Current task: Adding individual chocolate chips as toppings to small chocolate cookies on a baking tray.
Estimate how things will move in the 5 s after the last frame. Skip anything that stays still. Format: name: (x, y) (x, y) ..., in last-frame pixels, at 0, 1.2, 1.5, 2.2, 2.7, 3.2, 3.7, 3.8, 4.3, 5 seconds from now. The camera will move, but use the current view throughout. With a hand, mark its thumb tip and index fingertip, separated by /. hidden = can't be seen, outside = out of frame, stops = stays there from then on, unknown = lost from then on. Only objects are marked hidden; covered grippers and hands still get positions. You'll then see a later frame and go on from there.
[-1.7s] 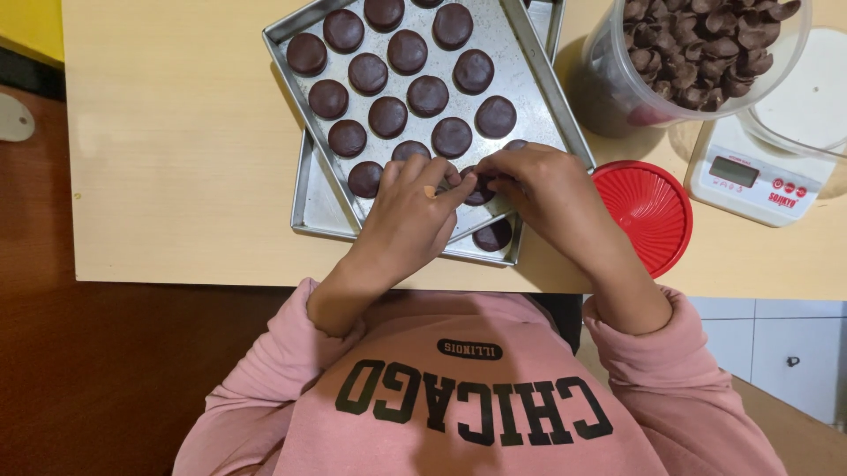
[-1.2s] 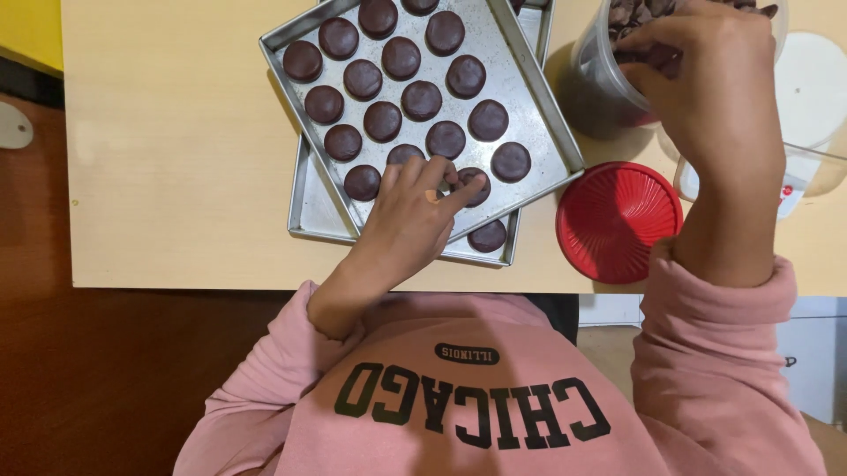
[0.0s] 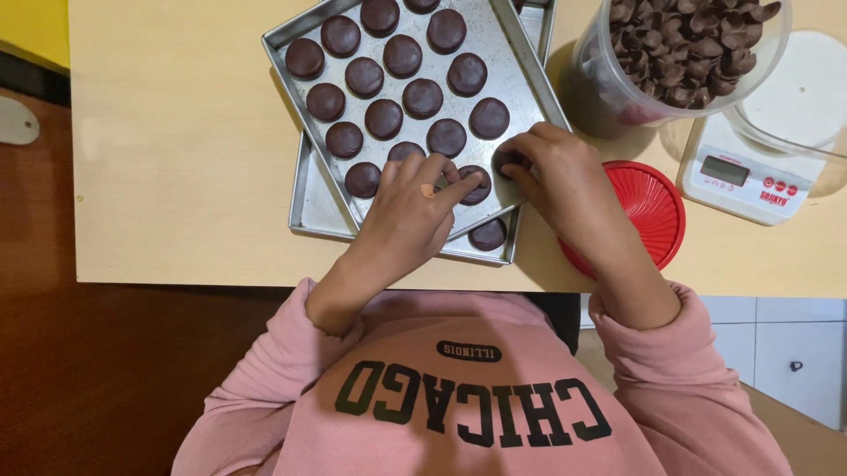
brown chocolate chip: hidden hidden (660, 41) (516, 156) (512, 160) hidden hidden hidden hidden (515, 158)
brown chocolate chip: hidden hidden hidden hidden hidden hidden hidden hidden outside (534, 137)
left hand: (441, 202)/(475, 180) (462, 191)/(496, 158) (464, 193)/(503, 159) (470, 188)/(498, 167) (472, 187)/(499, 168) (475, 191)/(513, 155) (475, 192)/(513, 157) (474, 192)/(512, 158) (472, 192)/(511, 160) (478, 183)/(505, 156)
right hand: (505, 169)/(503, 156) (640, 68)/(644, 39) (655, 61)/(663, 35) (525, 164)/(524, 151) (517, 164)/(517, 160) (569, 87)/(576, 79) (632, 25)/(634, 10) (630, 23)/(632, 12) (651, 4)/outside (539, 148)/(529, 134)

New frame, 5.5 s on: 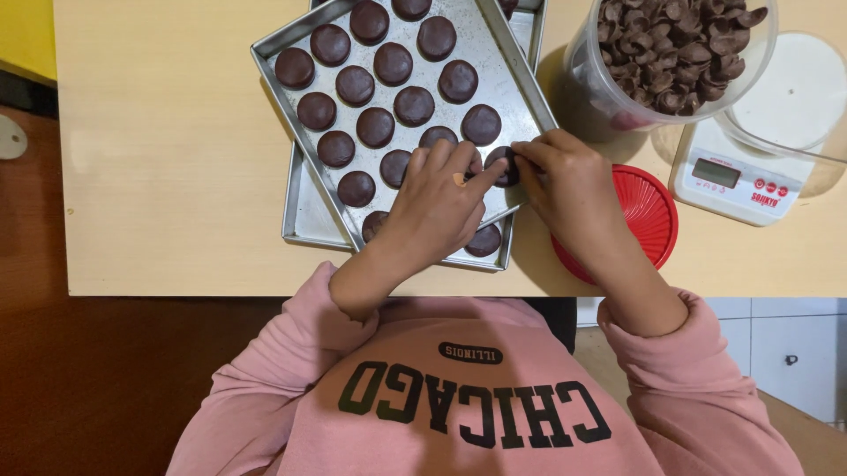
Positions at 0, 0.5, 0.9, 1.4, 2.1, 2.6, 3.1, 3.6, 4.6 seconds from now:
handful of chocolate chips: hidden hidden hidden hidden hidden hidden (469, 156) (428, 129) (367, 71)
brown chocolate chip: hidden hidden hidden hidden hidden hidden hidden (430, 120) (386, 61)
left hand: (475, 191)/(500, 167) (474, 191)/(500, 167) (474, 191)/(499, 168) (468, 193)/(508, 166) (478, 197)/(524, 175) (488, 194)/(521, 168) (461, 156)/(466, 133) (425, 134)/(431, 111) (386, 75)/(387, 48)
right hand: (520, 160)/(513, 153) (528, 164)/(517, 155) (522, 166)/(516, 161) (587, 94)/(586, 71) (633, 61)/(626, 31) (652, 15)/outside (462, 169)/(457, 155) (437, 124)/(428, 101) (482, 125)/(471, 116)

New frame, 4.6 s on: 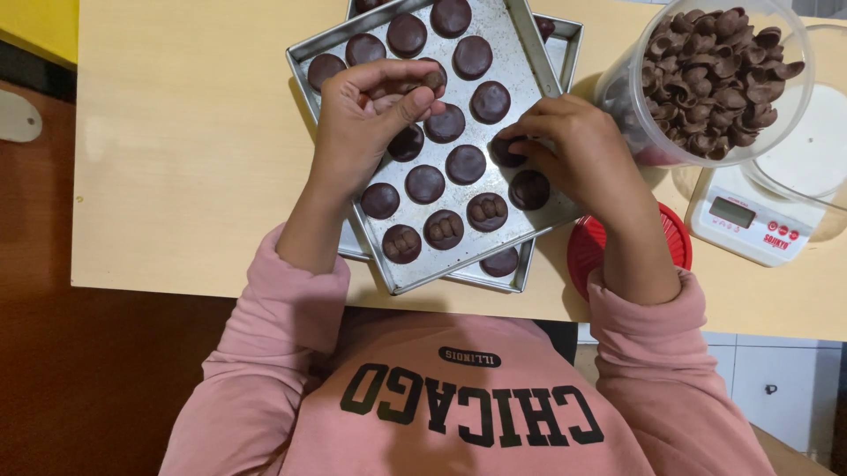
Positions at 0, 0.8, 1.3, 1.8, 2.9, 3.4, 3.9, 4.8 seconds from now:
handful of chocolate chips: (413, 89) (438, 115) hidden hidden (427, 100) stops
brown chocolate chip: (433, 81) (471, 121) (490, 125) (522, 126) (515, 135) (518, 140) stops
left hand: (433, 95)/(434, 68) (469, 133)/(477, 107) (487, 128)/(487, 115) (481, 111)/(473, 106) stops
right hand: (515, 148)/(505, 138) (505, 138)/(501, 123) (489, 135)/(489, 109) (525, 131)/(512, 115) (514, 144)/(500, 126) (521, 150)/(503, 131) (521, 150)/(504, 133) (525, 147)/(510, 133)

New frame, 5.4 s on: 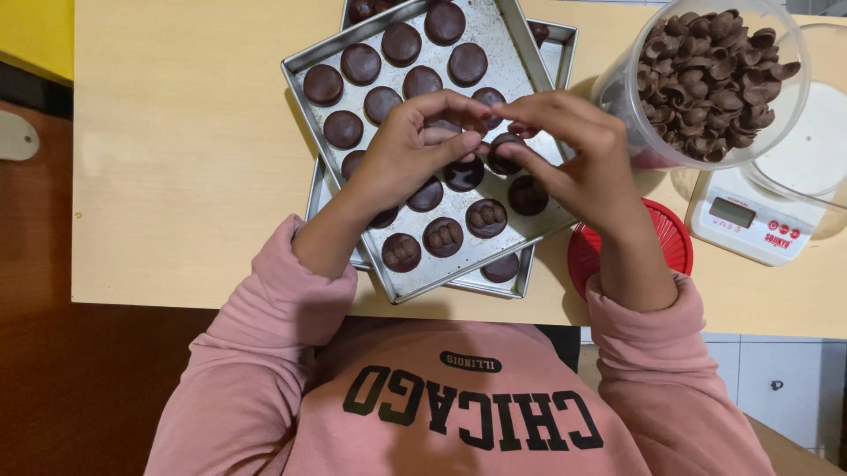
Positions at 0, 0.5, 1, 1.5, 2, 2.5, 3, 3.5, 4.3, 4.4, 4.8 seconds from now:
handful of chocolate chips: (438, 124) (443, 123) (389, 96) (394, 104) (395, 108) (398, 109) (402, 108) (409, 113) hidden hidden hidden
brown chocolate chip: hidden (481, 143) (452, 174) stops
brown chocolate chip: hidden hidden hidden hidden hidden hidden hidden hidden (622, 66) (528, 109) (469, 113)
left hand: (483, 138)/(488, 116) (490, 157)/(480, 112) (419, 93)/(435, 67) (421, 92)/(440, 78) (424, 94)/(442, 82) (425, 95)/(443, 83) (428, 98)/(447, 86) (434, 105)/(454, 92) (477, 136)/(490, 107) (491, 155)/(505, 107) (480, 135)/(487, 102)
right hand: (497, 144)/(496, 110) (491, 158)/(482, 134) (459, 176)/(448, 166) (463, 178)/(449, 170) (463, 177)/(453, 169) (461, 176)/(455, 169) (645, 72)/(639, 40) (687, 82)/(683, 63) (613, 82)/(622, 74) (536, 119)/(535, 113) (479, 126)/(480, 116)

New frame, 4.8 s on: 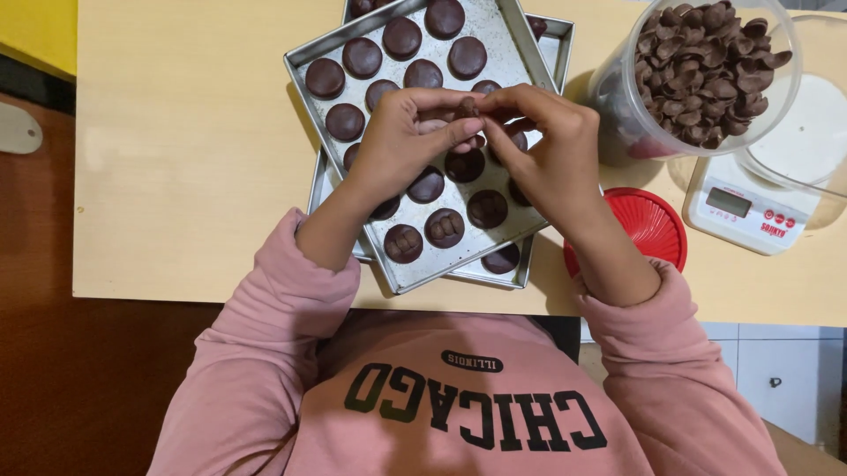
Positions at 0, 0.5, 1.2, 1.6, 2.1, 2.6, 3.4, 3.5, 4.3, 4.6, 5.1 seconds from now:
handful of chocolate chips: hidden hidden hidden hidden hidden hidden (437, 134) (433, 132) (414, 106) stops
brown chocolate chip: (468, 106) (451, 95) (433, 78) (437, 81) (440, 83) (456, 102) (475, 112) (482, 108) (474, 154) stops
brown chocolate chip: hidden (476, 126) (473, 147) (464, 160) stops
left hand: (479, 127)/(486, 96) (470, 114)/(470, 103) (453, 93)/(454, 81) (456, 94)/(458, 86) (459, 98)/(460, 88) (472, 120)/(470, 109) (479, 141)/(480, 122) (475, 135)/(477, 113) (457, 97)/(457, 84) stops
right hand: (479, 117)/(479, 108) (474, 130)/(477, 97) (471, 155)/(470, 137) (474, 168)/(459, 152) (472, 164)/(462, 154) (476, 135)/(478, 126) (481, 119)/(476, 99) (487, 112)/(482, 95) (482, 154)/(472, 144) stops

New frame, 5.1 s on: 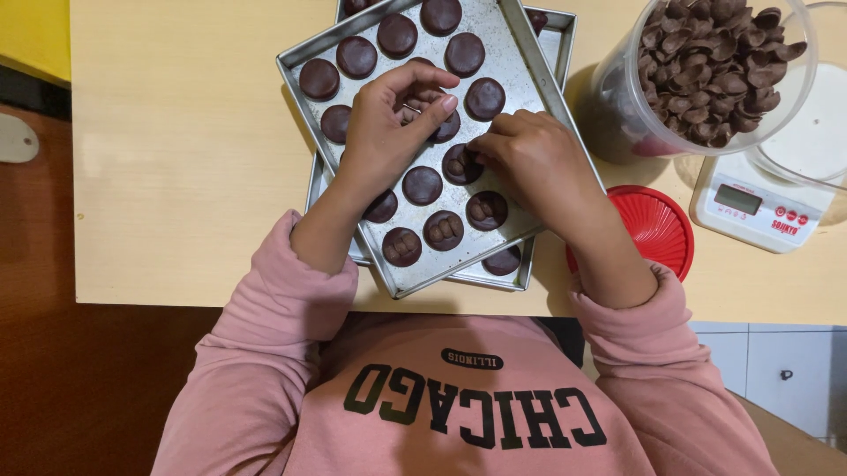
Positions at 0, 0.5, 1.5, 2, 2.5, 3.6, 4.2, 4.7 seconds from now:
handful of chocolate chips: (409, 112) (409, 114) (428, 123) (430, 125) (428, 125) (429, 124) (427, 126) (436, 131)
brown chocolate chip: hidden hidden hidden hidden hidden hidden (726, 81) (673, 75)
left hand: (455, 99)/(456, 86) (456, 101)/(457, 89) (469, 121)/(479, 106) (471, 120)/(480, 107) (467, 118)/(477, 107) (465, 118)/(478, 106) (465, 119)/(479, 107) (479, 131)/(491, 110)
right hand: (486, 156)/(475, 147) (478, 169)/(467, 156) (697, 36)/(735, 12) (686, 56)/(685, 16) (637, 201)/(625, 196) (737, 113)/(748, 63) (731, 99)/(730, 64) (659, 88)/(676, 59)

